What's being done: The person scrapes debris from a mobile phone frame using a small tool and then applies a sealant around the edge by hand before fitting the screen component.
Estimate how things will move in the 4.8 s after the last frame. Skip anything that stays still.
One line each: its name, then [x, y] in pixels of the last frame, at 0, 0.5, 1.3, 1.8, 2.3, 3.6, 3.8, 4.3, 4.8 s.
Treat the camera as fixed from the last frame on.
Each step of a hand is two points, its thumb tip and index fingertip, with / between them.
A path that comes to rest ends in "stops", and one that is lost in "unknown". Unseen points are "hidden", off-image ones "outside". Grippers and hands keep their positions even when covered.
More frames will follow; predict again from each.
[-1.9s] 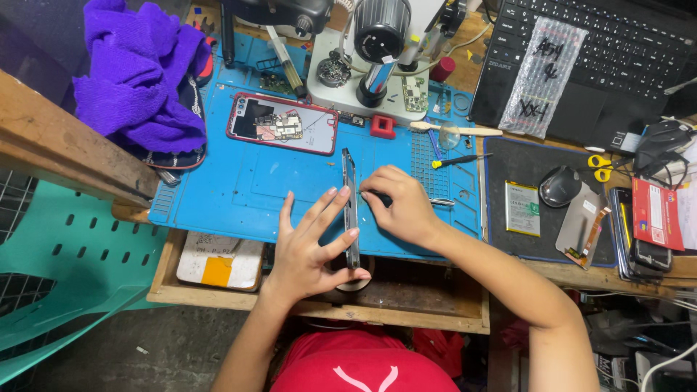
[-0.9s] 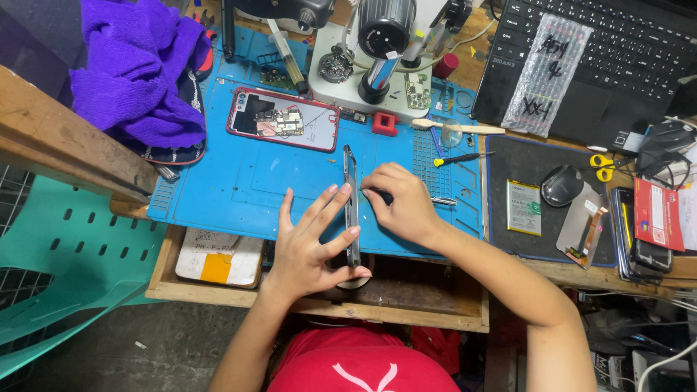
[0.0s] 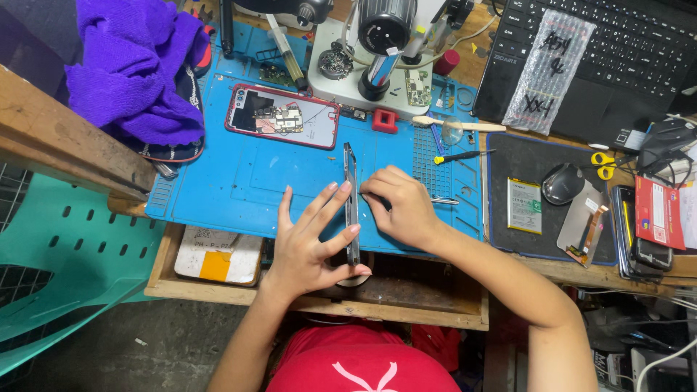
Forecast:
small silver scraping tool: [433, 199] [435, 213] [437, 240] [441, 220] [435, 220] [437, 229] [434, 227] [435, 230] [437, 222]
right hand: [366, 195]/[363, 190] [369, 212]/[362, 205] [371, 254]/[364, 247] [372, 226]/[369, 221] [370, 226]/[365, 220] [370, 234]/[365, 227] [368, 231]/[362, 225] [368, 237]/[362, 229] [371, 244]/[367, 237]

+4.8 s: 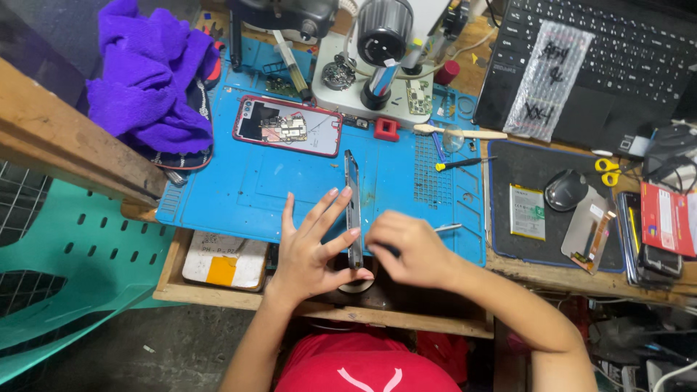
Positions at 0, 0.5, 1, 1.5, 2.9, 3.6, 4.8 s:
black and grey phone frame: [353, 209] [354, 209] [354, 209] [354, 209] [356, 210] [365, 211] [332, 199]
small silver scraping tool: [440, 229] [437, 212] [436, 214] [438, 239] [441, 247] hidden [430, 183]
right hand: [375, 250]/[371, 243] [372, 219]/[367, 212] [373, 222]/[365, 211] [377, 259]/[368, 248] [377, 268]/[374, 264] [373, 202]/[374, 203] [380, 219]/[367, 213]

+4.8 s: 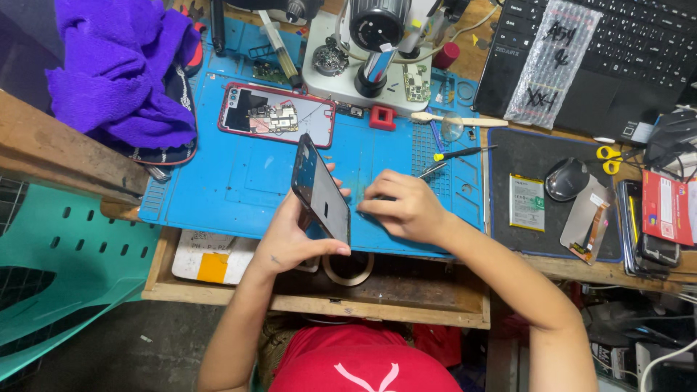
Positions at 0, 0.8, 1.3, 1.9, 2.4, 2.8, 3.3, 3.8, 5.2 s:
black and grey phone frame: [322, 193] [332, 203] [334, 202] [335, 203] [338, 208] [331, 200] [336, 206] [334, 207] [330, 209]
small silver scraping tool: [426, 174] [424, 188] [426, 192] [426, 194] [425, 189] stops
left hand: [348, 255]/[328, 168] [355, 266]/[347, 190] [358, 265]/[346, 188] [358, 265]/[347, 189] [355, 268]/[348, 178] [357, 261]/[341, 173] [355, 263]/[346, 176] [355, 265]/[346, 183] [357, 260]/[338, 183]
right hand: [374, 213]/[360, 207] [364, 217]/[352, 210] [367, 220]/[354, 205] [365, 215]/[353, 203] [360, 213]/[353, 206] [363, 213]/[351, 202] [364, 213]/[353, 205] [360, 209]/[354, 201] [361, 207]/[353, 202]

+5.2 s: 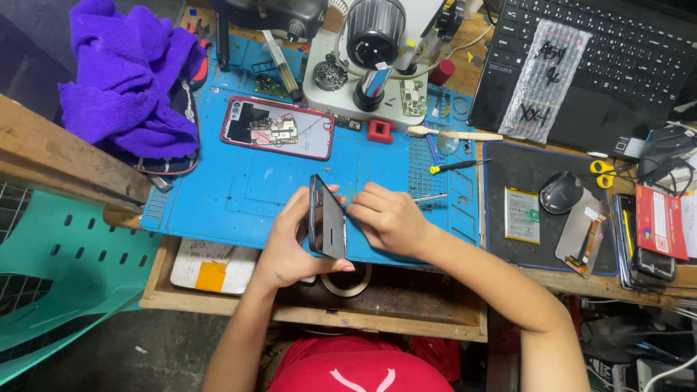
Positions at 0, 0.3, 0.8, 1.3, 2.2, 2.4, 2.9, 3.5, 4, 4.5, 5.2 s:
black and grey phone frame: [328, 219] [329, 219] [330, 217] [332, 218] [333, 219] [333, 219] [329, 217] [330, 218] [311, 215] [330, 252] [333, 264]
small silver scraping tool: [421, 199] [422, 196] [423, 197] [424, 199] [425, 204] [424, 203] [422, 199] [425, 197] [384, 193] hidden hidden
left hand: [354, 269]/[336, 193] [355, 267]/[338, 194] [357, 267]/[339, 192] [358, 268]/[341, 191] [355, 267]/[342, 193] [355, 266]/[342, 194] [354, 265]/[336, 189] [355, 266]/[339, 191] [352, 261]/[324, 187] [364, 270]/[328, 210] [370, 266]/[329, 227]
right hand: [358, 217]/[351, 212] [355, 222]/[351, 216] [357, 214]/[350, 208] [358, 216]/[347, 207] [361, 218]/[353, 212] [360, 220]/[352, 213] [354, 213]/[349, 209] [354, 217]/[352, 212] [355, 211]/[362, 194] [356, 204]/[359, 199] [354, 209]/[356, 201]

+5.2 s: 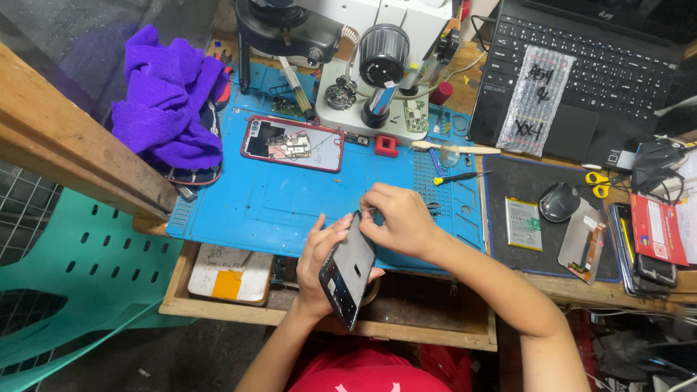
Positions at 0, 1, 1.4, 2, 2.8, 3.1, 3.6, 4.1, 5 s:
black and grey phone frame: [347, 269] [350, 268] [345, 266] [334, 277] [345, 298] stops
left hand: [382, 272]/[344, 233] [382, 266]/[344, 231] [378, 264]/[338, 228] [381, 290]/[341, 236] [394, 281]/[327, 277] stops
right hand: [366, 218]/[367, 211] [369, 217]/[371, 209] [387, 210]/[386, 205] [372, 234]/[367, 224] [365, 244]/[363, 236] [359, 244]/[360, 236] stops

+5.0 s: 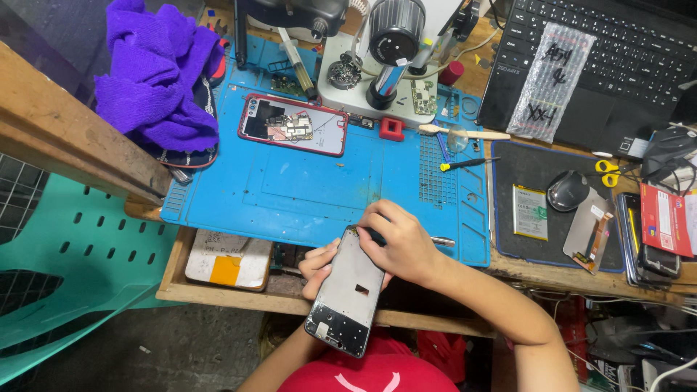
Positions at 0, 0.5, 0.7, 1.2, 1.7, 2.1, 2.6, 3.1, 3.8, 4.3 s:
black and grey phone frame: [347, 290] [346, 292] [344, 290] [331, 278] [334, 219] [326, 178] [326, 191] stops
small silver scraping tool: [438, 240] [436, 234] [455, 203] [459, 160] [427, 175] [401, 188] [433, 177] [427, 178] [427, 198] [426, 200]
left hand: [393, 271]/[330, 270] [395, 271]/[327, 270] [393, 276]/[327, 263] [376, 286]/[354, 245] [362, 265]/[344, 184] [347, 233]/[339, 157] [352, 240]/[337, 165] [353, 240]/[337, 160] stops
right hand: [360, 233]/[363, 226] [358, 230]/[360, 225] [374, 192]/[377, 183] [381, 161]/[368, 140] [511, 174]/[513, 132] [402, 191]/[386, 160] [366, 193]/[363, 185] [361, 192]/[356, 182] [357, 211]/[352, 202] [360, 215]/[355, 207]

